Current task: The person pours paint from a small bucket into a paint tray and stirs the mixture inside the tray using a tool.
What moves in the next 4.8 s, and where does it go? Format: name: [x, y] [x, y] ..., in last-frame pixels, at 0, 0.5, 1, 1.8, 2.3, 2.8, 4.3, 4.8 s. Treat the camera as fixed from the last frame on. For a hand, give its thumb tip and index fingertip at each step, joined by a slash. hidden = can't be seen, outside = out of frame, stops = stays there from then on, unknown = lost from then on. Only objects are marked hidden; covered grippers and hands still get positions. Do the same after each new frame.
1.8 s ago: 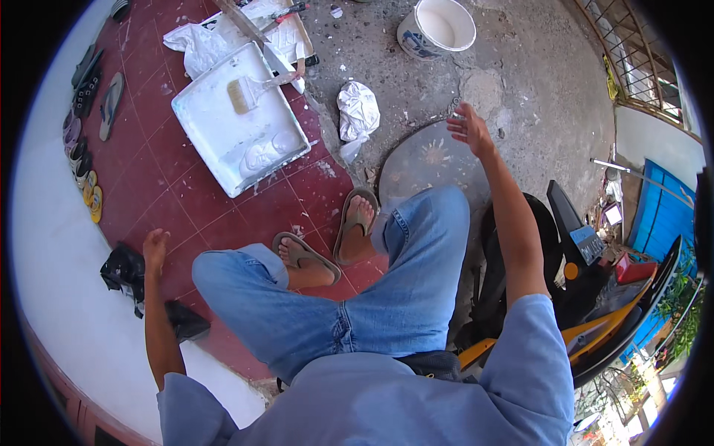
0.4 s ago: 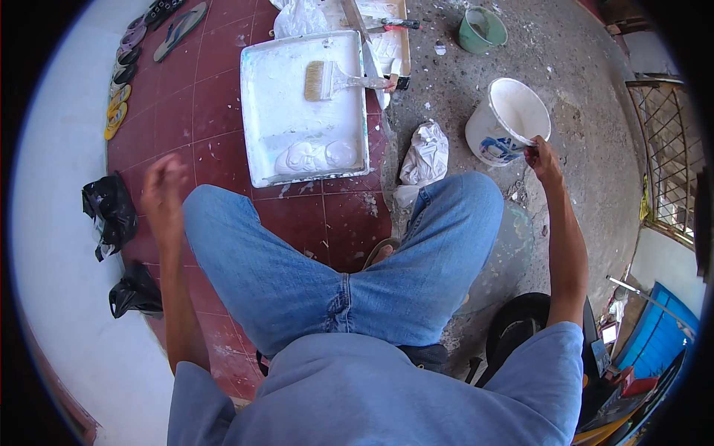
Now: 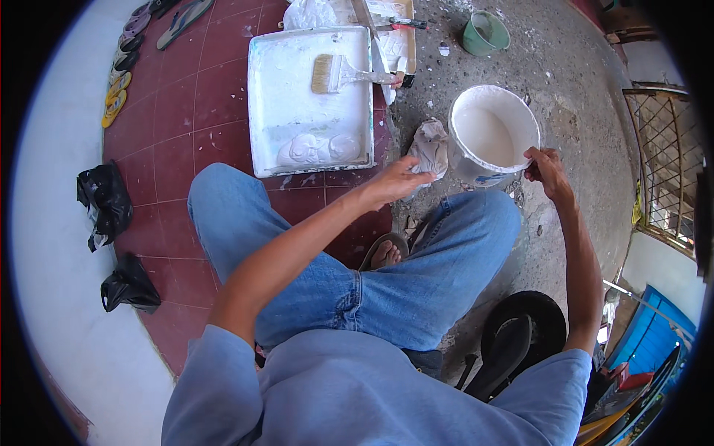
white paint bucket with blue label: [492, 136] [448, 131] [427, 128] [400, 130] [394, 133] [393, 134] [417, 119] [489, 107]
left hand: [434, 173]/[421, 166] [428, 169]/[419, 149] [420, 171]/[413, 156] [399, 171]/[399, 162] [401, 172]/[401, 165] [401, 173]/[402, 168] [409, 153]/[411, 144] [286, 106]/[298, 113]
right hand: [530, 150]/[527, 160] [504, 139]/[507, 150] [491, 128]/[495, 137] [458, 117]/[471, 128] [450, 118]/[465, 129] [450, 119]/[464, 130] [485, 119]/[492, 128] [522, 109]/[525, 115]

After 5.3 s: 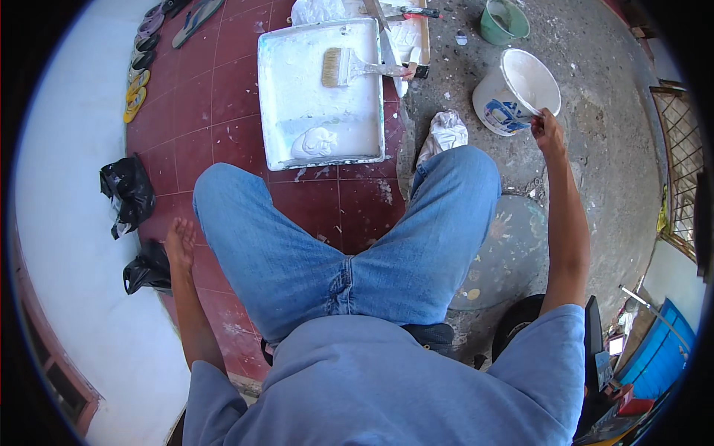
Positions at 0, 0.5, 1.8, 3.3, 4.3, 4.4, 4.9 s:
small metal stirring tool: hidden hidden hidden [371, 121] [329, 137] [328, 137] [335, 144]
left hand: [172, 218]/[178, 217] [179, 188]/[187, 192] [232, 346]/[243, 361] [248, 85]/[248, 79] [275, 129]/[280, 132] stops
right hand: [538, 108]/[534, 111] [522, 151]/[514, 161] [331, 265]/[336, 247] [389, 118]/[391, 116] [335, 131]/[342, 131] [332, 134]/[340, 135] [339, 139]/[345, 141]

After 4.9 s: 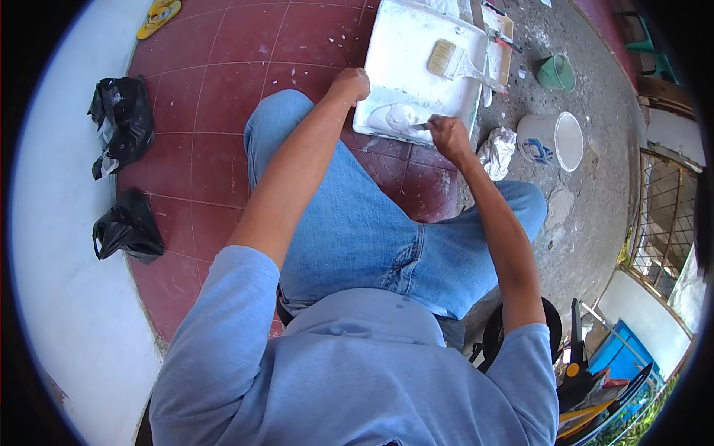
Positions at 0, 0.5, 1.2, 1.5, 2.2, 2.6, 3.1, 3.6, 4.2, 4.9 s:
small metal stirring tool: [419, 126] [406, 114] [416, 110] [399, 120] [420, 124] [400, 121] [382, 121] [383, 117] [390, 107] [382, 109]
right hand: [427, 123]/[429, 126] [416, 110]/[418, 115] [425, 103]/[427, 105] [404, 121]/[408, 125] [427, 117]/[429, 122] [406, 117]/[409, 122] [393, 116]/[394, 120] [392, 115]/[393, 119] [398, 105]/[400, 109] [390, 107]/[391, 110]

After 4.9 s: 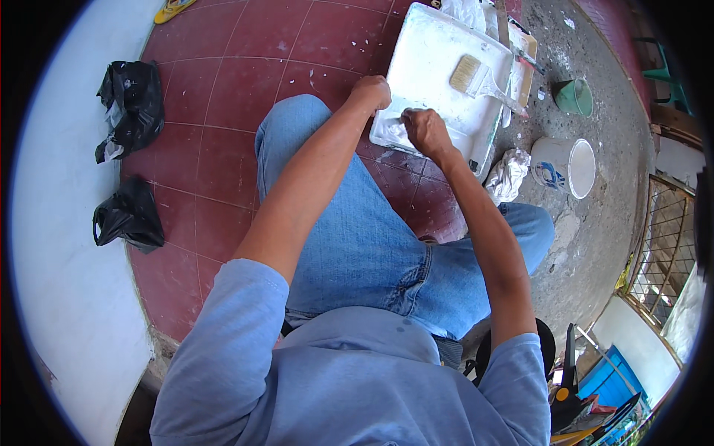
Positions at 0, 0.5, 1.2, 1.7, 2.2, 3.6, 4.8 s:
small metal stirring tool: [400, 119] [405, 118] [409, 132] [451, 135] [433, 147] [453, 145] [467, 146]
left hand: [376, 99]/[377, 105] [377, 101]/[378, 103] [377, 101]/[377, 104] [378, 98]/[377, 102] [364, 100]/[362, 106] [363, 94]/[362, 97] [374, 98]/[374, 102]
right hand: [409, 118]/[409, 122] [412, 118]/[413, 121] [421, 132]/[421, 135] [464, 129]/[465, 133] [446, 149]/[446, 152] [459, 151]/[459, 153] [474, 146]/[474, 150]

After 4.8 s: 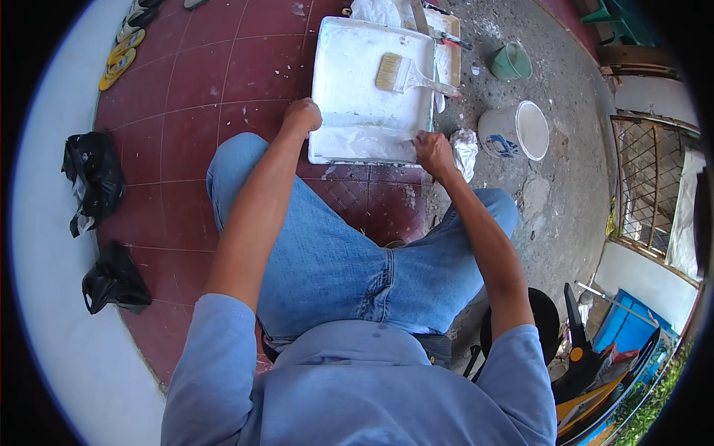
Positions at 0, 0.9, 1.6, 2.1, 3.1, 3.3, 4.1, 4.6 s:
small metal stirring tool: [408, 142] [365, 146] [345, 151] [342, 137] [348, 138] [333, 139] [344, 136] [378, 142]
right hand: [414, 140]/[417, 144] [372, 146]/[376, 150] [351, 149]/[355, 150] [348, 136]/[351, 139] [352, 137]/[355, 142] [344, 136]/[345, 140] [355, 131]/[358, 135] [381, 137]/[385, 143]

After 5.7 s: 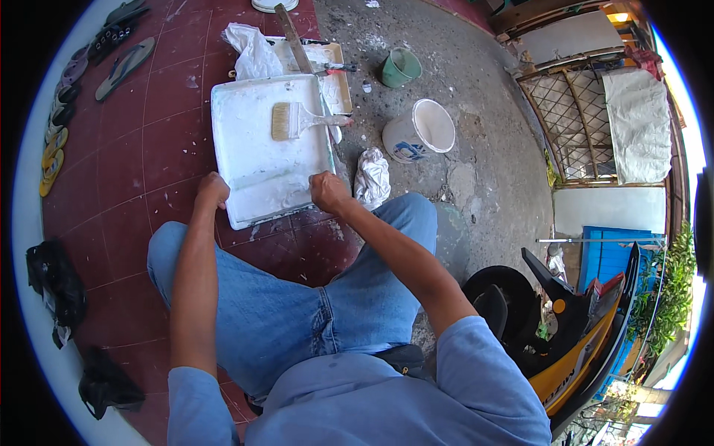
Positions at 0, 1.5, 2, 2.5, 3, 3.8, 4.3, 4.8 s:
small metal stirring tool: [306, 186] [303, 194] [292, 182] [281, 188] [271, 195] [256, 206] [261, 192] [259, 211]
left hand: [219, 191]/[220, 191] [226, 190]/[228, 191] [227, 189]/[228, 190] [226, 185]/[228, 189] [221, 190]/[223, 194] [246, 175]/[246, 174] [235, 180]/[235, 176] [231, 187]/[233, 187]
right hand: [312, 184]/[313, 187] [310, 181]/[316, 183] [297, 172]/[301, 174] [281, 186]/[287, 189] [248, 215]/[249, 215] [268, 195]/[273, 198] [269, 192]/[272, 192] [263, 208]/[265, 206]

